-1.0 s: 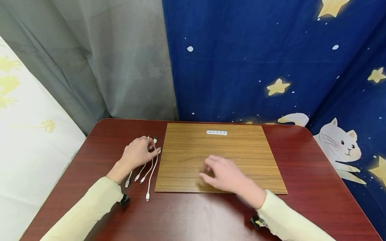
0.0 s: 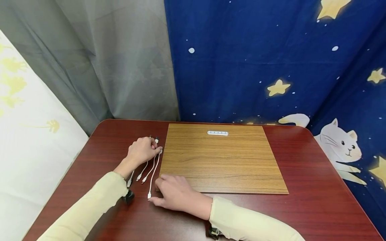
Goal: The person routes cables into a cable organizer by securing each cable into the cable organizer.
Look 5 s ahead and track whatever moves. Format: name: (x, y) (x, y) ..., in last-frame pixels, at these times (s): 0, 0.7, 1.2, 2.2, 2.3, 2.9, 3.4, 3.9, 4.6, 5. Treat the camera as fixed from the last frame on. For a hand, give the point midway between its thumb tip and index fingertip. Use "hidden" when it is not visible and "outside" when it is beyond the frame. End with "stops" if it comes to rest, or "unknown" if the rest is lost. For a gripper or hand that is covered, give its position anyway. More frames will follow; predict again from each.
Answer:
short white USB cable: (153, 173) (153, 173) (154, 172) (153, 171) (153, 171) (152, 171) (151, 170) (151, 168) (153, 166) (155, 164)
left hand: (154, 149) (156, 151) (156, 151) (156, 151) (156, 151) (154, 152) (153, 150) (151, 146) (150, 144) (151, 141)
right hand: (152, 198) (145, 200) (143, 199) (147, 195) (148, 195) (148, 195) (148, 194) (150, 192) (153, 193) (156, 190)

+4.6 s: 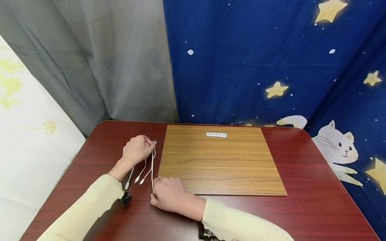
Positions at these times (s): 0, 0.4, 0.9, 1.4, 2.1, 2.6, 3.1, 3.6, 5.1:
short white USB cable: (152, 168) (154, 166) (156, 164) (160, 162) (165, 160) (169, 159) (174, 157) (179, 157) (186, 156)
left hand: (148, 145) (149, 142) (151, 139) (153, 137) (158, 136) (163, 134) (169, 132) (174, 131) (181, 131)
right hand: (152, 195) (155, 193) (158, 189) (163, 189) (167, 188) (171, 188) (177, 186) (181, 184) (187, 182)

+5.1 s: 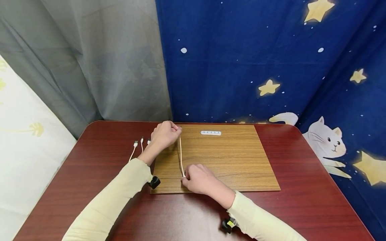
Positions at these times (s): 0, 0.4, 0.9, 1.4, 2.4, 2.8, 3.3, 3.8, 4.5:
short white USB cable: (181, 155) (182, 154) (185, 153) (186, 152) (188, 151) (189, 150) (191, 148) (191, 147) (193, 146)
left hand: (176, 130) (177, 130) (179, 129) (181, 128) (183, 129) (184, 128) (188, 125) (189, 124) (190, 123)
right hand: (183, 182) (183, 181) (185, 180) (187, 179) (188, 179) (188, 178) (190, 174) (191, 173) (191, 171)

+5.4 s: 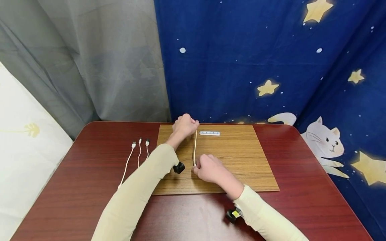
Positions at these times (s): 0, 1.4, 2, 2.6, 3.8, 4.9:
short white USB cable: (195, 146) (199, 145) (200, 145) (201, 146) stops
right hand: (193, 171) (198, 168) (200, 169) (201, 167) stops

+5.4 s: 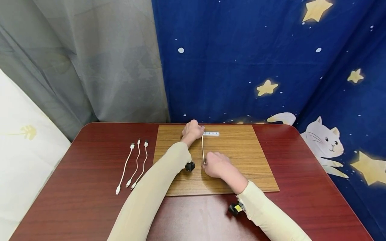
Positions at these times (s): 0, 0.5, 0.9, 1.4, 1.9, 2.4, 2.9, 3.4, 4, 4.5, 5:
left hand: (199, 129) (198, 129) (198, 130) (198, 129) (197, 129) (193, 128) (185, 126) (172, 129) (162, 134) (152, 140) (145, 145)
right hand: (203, 168) (203, 167) (203, 167) (203, 166) (200, 167) (197, 165) (189, 168) (181, 171) (173, 179) (166, 182) (159, 185)

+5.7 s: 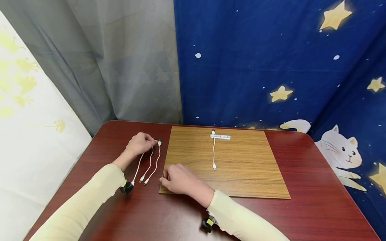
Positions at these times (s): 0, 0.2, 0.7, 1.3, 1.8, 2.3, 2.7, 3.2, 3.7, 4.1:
right hand: (160, 181) (153, 180) (145, 182) (142, 186) (140, 186) (144, 185) (145, 186) (147, 186) (150, 184) (154, 182)

